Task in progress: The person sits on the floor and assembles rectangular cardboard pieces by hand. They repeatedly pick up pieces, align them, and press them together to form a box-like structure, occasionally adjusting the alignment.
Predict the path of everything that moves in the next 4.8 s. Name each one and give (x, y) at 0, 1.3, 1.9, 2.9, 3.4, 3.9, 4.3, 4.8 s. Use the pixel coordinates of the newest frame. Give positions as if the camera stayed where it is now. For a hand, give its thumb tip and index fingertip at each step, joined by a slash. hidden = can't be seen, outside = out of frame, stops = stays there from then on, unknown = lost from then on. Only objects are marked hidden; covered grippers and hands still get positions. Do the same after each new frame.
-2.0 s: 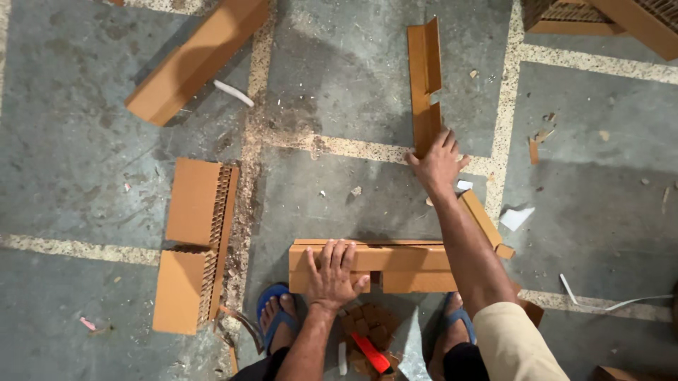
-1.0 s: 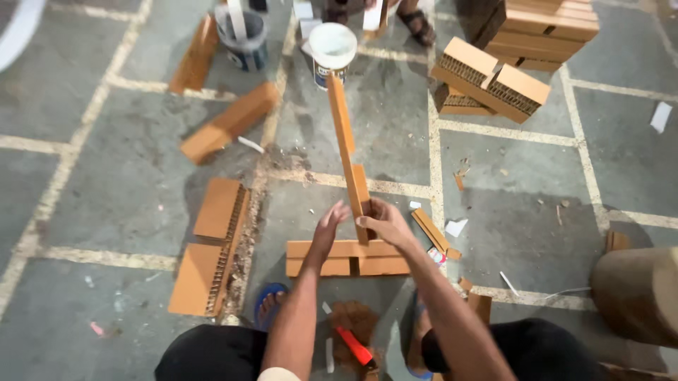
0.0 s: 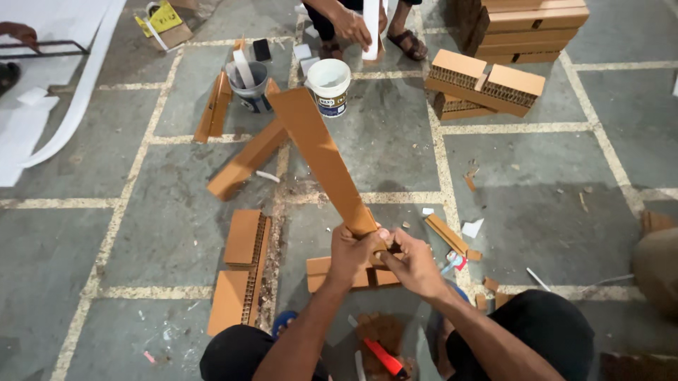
long folded notched cardboard strip: (331, 175) (347, 202) (370, 239) (364, 244) (371, 241) (412, 211) (326, 185) (326, 178)
left hand: (383, 232)/(379, 227) (311, 213)/(292, 165) (380, 256)/(373, 219) (374, 230)/(368, 221) (379, 234)/(375, 211) (403, 268)/(392, 237) (369, 233)/(366, 218) (359, 218)/(360, 213)
right hand: (381, 255)/(381, 243) (399, 244)/(402, 195) (380, 261)/(385, 218) (372, 252)/(378, 244) (380, 252)/(385, 242) (404, 227)/(407, 215) (375, 271)/(377, 238) (372, 264)/(377, 261)

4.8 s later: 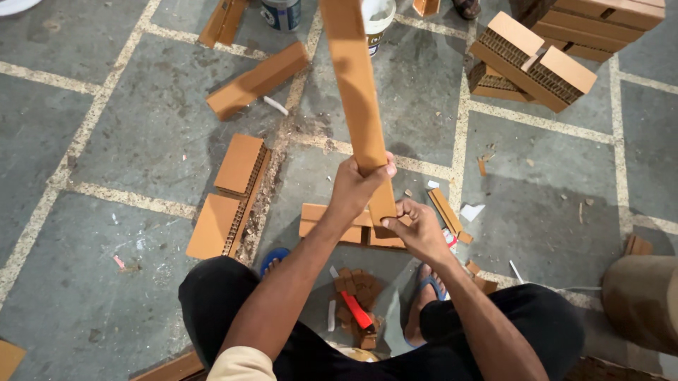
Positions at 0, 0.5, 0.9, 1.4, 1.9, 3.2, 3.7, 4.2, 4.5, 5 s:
long folded notched cardboard strip: (362, 119) (357, 125) (337, 192) (362, 232) (365, 251) (360, 235) (358, 233) (366, 232) (365, 240) (361, 243)
left hand: (392, 171)/(392, 166) (383, 168)/(378, 162) (373, 204)/(373, 200) (386, 264)/(380, 251) (341, 262)/(340, 237) (341, 247)/(354, 205) (347, 246)/(353, 211) (325, 221)/(302, 209) (312, 228)/(298, 224) (310, 231)/(289, 222)
right hand: (385, 221)/(391, 219) (381, 222)/(399, 181) (384, 228)/(385, 207) (393, 245)/(390, 231) (395, 262)/(390, 248) (376, 252)/(379, 213) (369, 248)/(375, 210) (407, 238)/(433, 229) (411, 247)/(433, 240) (404, 250)/(438, 242)

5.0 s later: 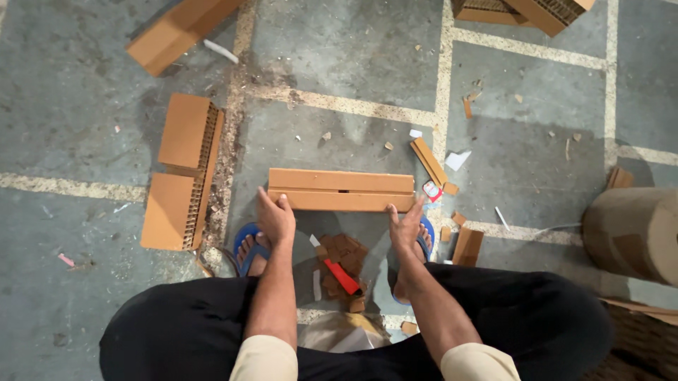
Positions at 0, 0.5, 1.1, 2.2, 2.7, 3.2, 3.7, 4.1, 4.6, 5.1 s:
left hand: (283, 194)/(258, 187) (341, 211)/(341, 162) (336, 206)/(340, 161) (312, 185)/(296, 161) (326, 177)/(306, 166) (341, 181)/(325, 166) (308, 171)/(297, 171) (323, 174)/(304, 157) (337, 193)/(321, 170) (306, 180)/(291, 170)
right hand: (387, 203)/(422, 192) (377, 209)/(381, 163) (375, 203)/(378, 161) (367, 208)/(369, 164) (363, 210)/(367, 168) (353, 208)/(357, 169) (350, 194)/(360, 158) (346, 200)/(353, 157) (358, 217)/(360, 172) (359, 216)/(362, 171)

